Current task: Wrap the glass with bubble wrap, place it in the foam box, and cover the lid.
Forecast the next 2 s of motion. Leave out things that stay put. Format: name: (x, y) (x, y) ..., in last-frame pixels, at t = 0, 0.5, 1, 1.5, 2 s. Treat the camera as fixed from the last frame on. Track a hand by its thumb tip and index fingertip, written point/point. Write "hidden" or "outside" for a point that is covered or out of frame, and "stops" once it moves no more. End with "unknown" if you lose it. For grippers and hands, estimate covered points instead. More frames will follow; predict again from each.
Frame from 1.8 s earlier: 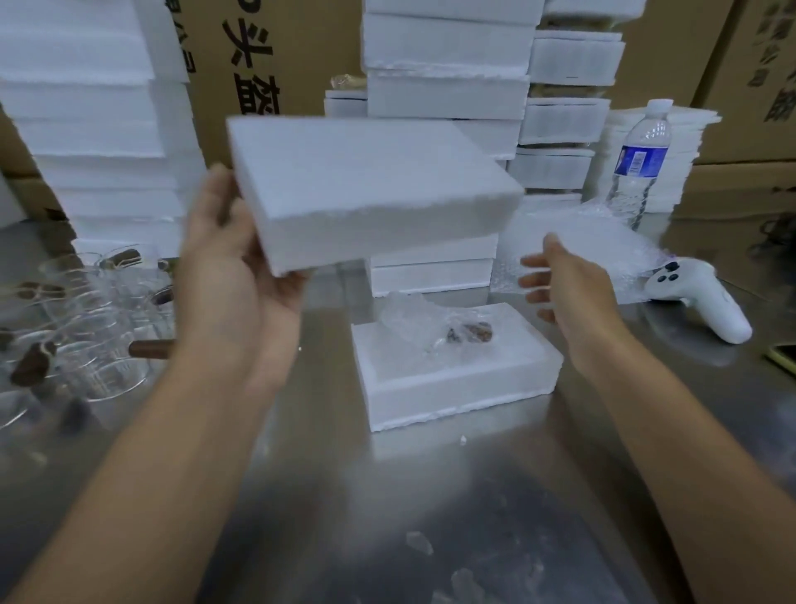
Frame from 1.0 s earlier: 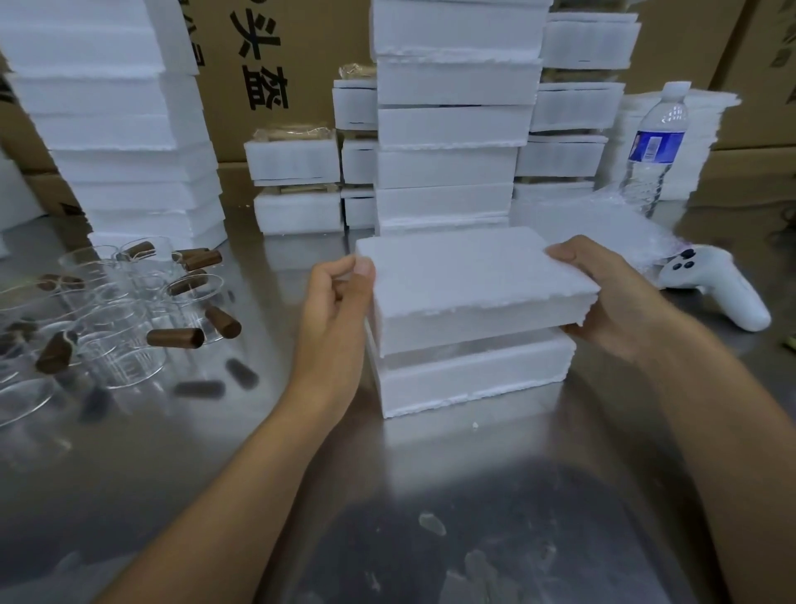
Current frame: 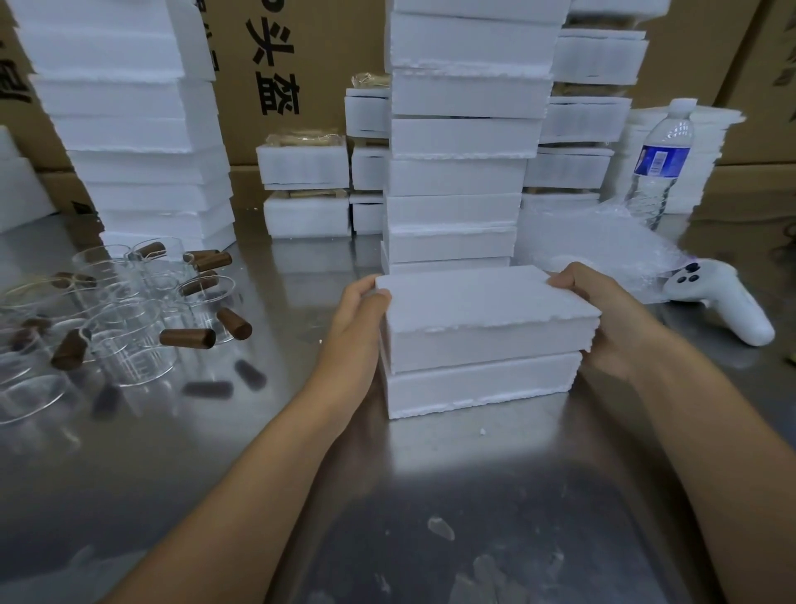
white foam lid: (485, 316) (487, 322) (433, 316) (368, 293) (331, 273)
white foam box base: (483, 381) (482, 384) (430, 382) (385, 346) (346, 313)
left hand: (380, 287)/(395, 278) (383, 299)/(400, 287) (371, 223)/(367, 189) (398, 318)/(412, 254) (367, 299)/(374, 243)
right hand: (541, 285)/(523, 293) (548, 293)/(523, 295) (489, 291)/(479, 281) (472, 296)/(443, 300) (421, 339)/(408, 315)

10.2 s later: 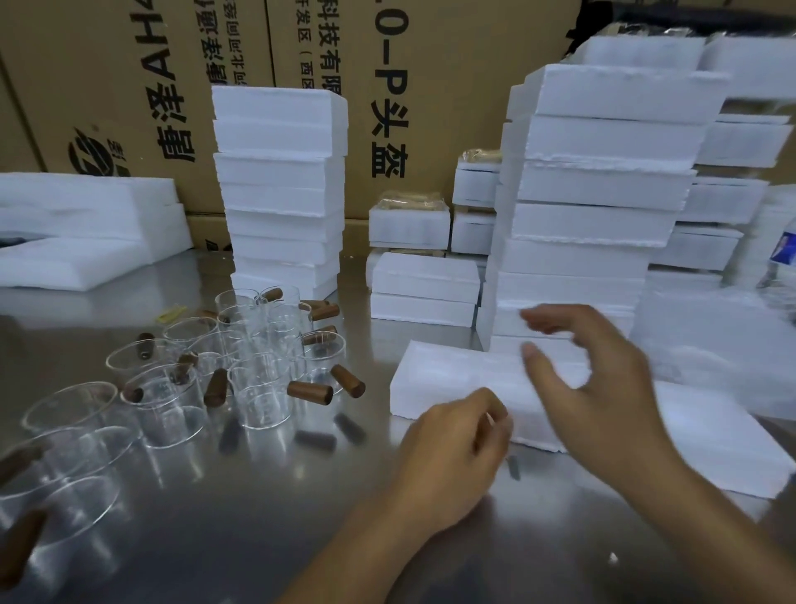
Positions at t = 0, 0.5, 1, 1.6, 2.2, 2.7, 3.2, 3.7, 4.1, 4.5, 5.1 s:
glass cup with wooden handle: (323, 361) (321, 361) (380, 285) (481, 372) (448, 357) (449, 353) (360, 315) (397, 322) (495, 391) (515, 375) (587, 323)
clear bubble wrap bag: (719, 342) (719, 342) (719, 342) (719, 342) (730, 334) (733, 309) (522, 353) (523, 450) (523, 450) (523, 450) (473, 445)
right hand: (519, 344)/(514, 315) (337, 374)/(343, 375) (428, 291)/(410, 300) (590, 357)/(563, 370) (675, 381)/(698, 376) (779, 256)/(766, 271) (502, 402)/(504, 416) (499, 432)/(497, 384) (540, 410)/(533, 403) (567, 388)/(557, 372) (609, 363)/(595, 358)

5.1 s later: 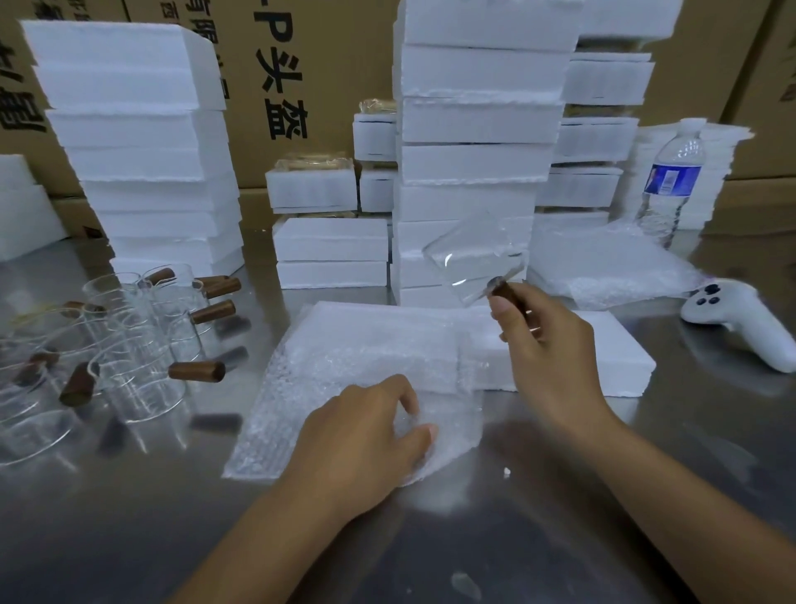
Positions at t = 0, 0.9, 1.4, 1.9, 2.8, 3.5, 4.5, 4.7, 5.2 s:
glass cup with wooden handle: (474, 259) (441, 288) (418, 307) (404, 317) (379, 332) (297, 324) (359, 337) (361, 336) (393, 344)
clear bubble wrap bag: (361, 392) (346, 353) (368, 345) (395, 366) (415, 362) (362, 308) (414, 293) (413, 287) (440, 288)
left hand: (438, 415)/(418, 409) (355, 313)/(362, 332) (394, 318)/(400, 333) (466, 369)/(472, 379) (377, 330)/(381, 308) (296, 297)/(331, 274) (365, 320)/(354, 283) (369, 317)/(357, 282) (412, 364)/(388, 314)
right hand: (494, 294)/(482, 292) (487, 308)/(482, 297) (462, 330)/(464, 323) (455, 354)/(482, 374) (460, 343)/(465, 343) (422, 366)/(429, 359) (489, 285)/(471, 288) (422, 341)/(411, 342) (471, 305)/(444, 326)

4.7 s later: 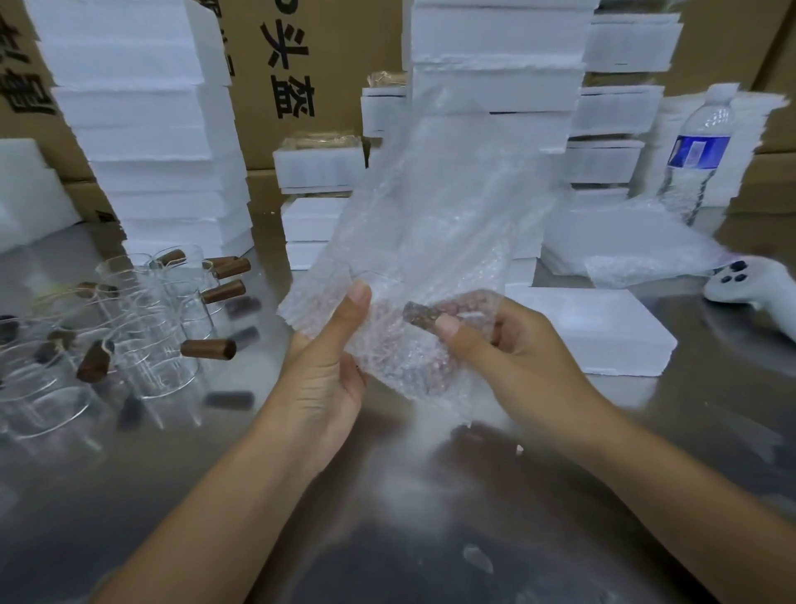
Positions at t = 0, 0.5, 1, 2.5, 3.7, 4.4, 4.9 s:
glass cup with wooden handle: (371, 311) (403, 321) (408, 331) (434, 357) (440, 360) (441, 344) (457, 318)
clear bubble wrap bag: (425, 255) (453, 259) (454, 276) (438, 357) (445, 360) (446, 345) (461, 318)
left hand: (379, 289)/(366, 258) (424, 339)/(399, 291) (444, 357)/(420, 303) (472, 405)/(448, 298) (468, 399)/(447, 294) (469, 388)/(441, 299) (480, 358)/(432, 266)
right hand: (434, 316)/(422, 318) (484, 281)/(456, 302) (506, 256)/(477, 302) (445, 323)/(456, 367) (435, 354)/(439, 295) (490, 283)/(466, 296) (504, 272)/(494, 315)

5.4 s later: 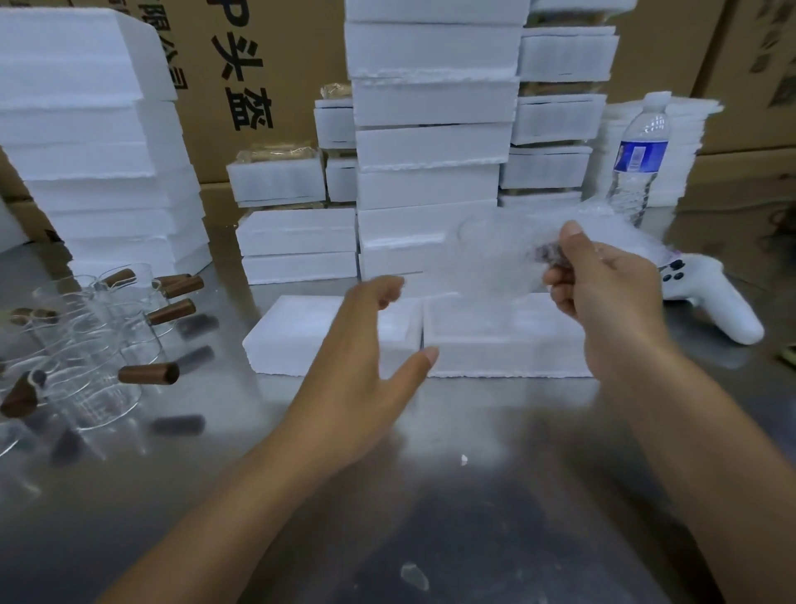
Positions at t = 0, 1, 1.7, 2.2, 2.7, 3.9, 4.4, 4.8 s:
white foam lid: (332, 336) (296, 351) (308, 289) (233, 181) (346, 264) (421, 301) (423, 309) (431, 315)
white foam box base: (516, 336) (516, 336) (497, 345) (426, 348) (416, 368) (416, 368) (416, 368) (418, 376)
glass cup with wooden handle: (491, 258) (457, 319) (452, 316) (393, 317) (406, 329) hidden hidden hidden
clear bubble wrap bag: (495, 258) (460, 319) (457, 316) (399, 317) (410, 329) hidden hidden hidden
left hand: (445, 349)/(415, 281) (411, 375)/(409, 328) (389, 319)/(369, 270) (169, 168)/(157, 147) (241, 272)/(263, 253) (354, 309)/(338, 272) (352, 304)/(340, 265) (354, 318)/(344, 288)
right hand: (567, 218)/(553, 253) (497, 283)/(526, 306) (548, 289)/(583, 294) (486, 301)/(503, 302) (489, 259)/(480, 261) (480, 282)/(495, 242) (479, 287)/(483, 269) (475, 294)/(472, 286)

